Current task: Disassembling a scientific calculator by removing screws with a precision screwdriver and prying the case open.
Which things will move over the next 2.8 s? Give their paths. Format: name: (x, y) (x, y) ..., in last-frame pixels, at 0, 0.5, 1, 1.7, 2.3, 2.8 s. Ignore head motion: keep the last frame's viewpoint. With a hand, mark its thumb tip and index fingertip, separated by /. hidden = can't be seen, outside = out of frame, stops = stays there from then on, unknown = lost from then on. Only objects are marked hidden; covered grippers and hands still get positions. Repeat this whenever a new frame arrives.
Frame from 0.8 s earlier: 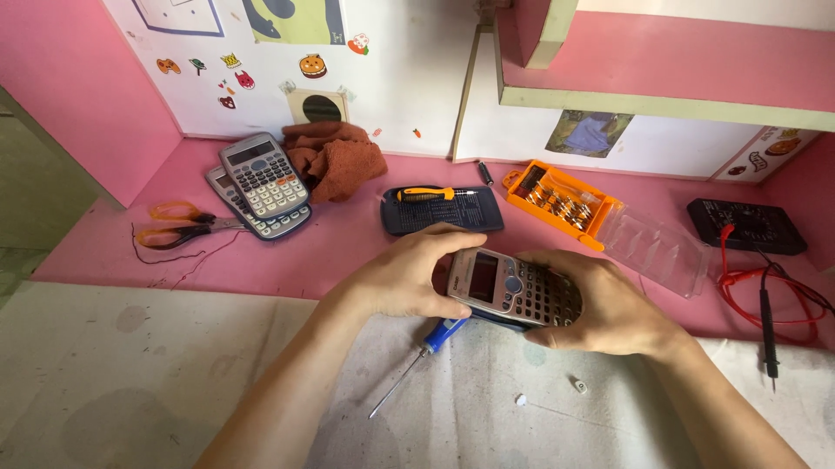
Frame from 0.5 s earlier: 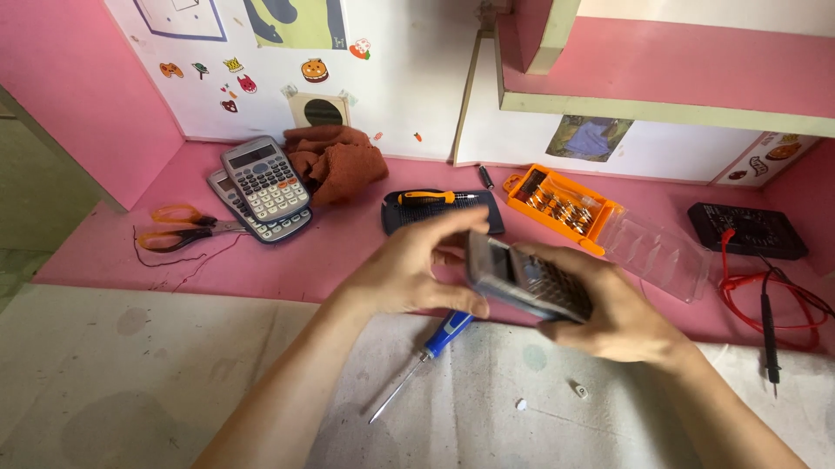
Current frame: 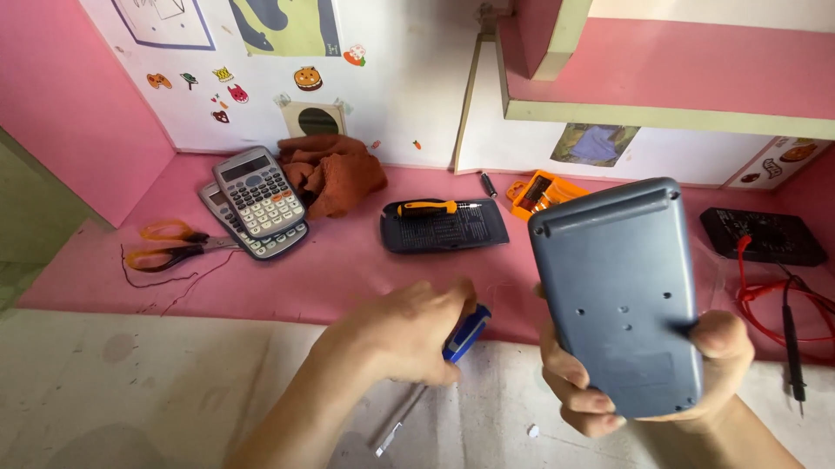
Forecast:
scientific calculator with dark blue back: (617, 300) (579, 306) (539, 332) (525, 295) (514, 298) (512, 298)
blue-handled screwdriver: (444, 361) (420, 269) (409, 227) (440, 243) (452, 253) (465, 260)
left hand: (447, 374)/(457, 317) (428, 295)/(436, 197) (421, 236)/(391, 144) (452, 252)/(436, 171) (460, 266)/(462, 188) (485, 287)/(487, 194)
right hand: (707, 335)/(541, 302) (631, 329)/(529, 312) (552, 340)/(514, 320) (542, 281)/(555, 255) (495, 332)/(480, 280) (490, 336)/(480, 287)

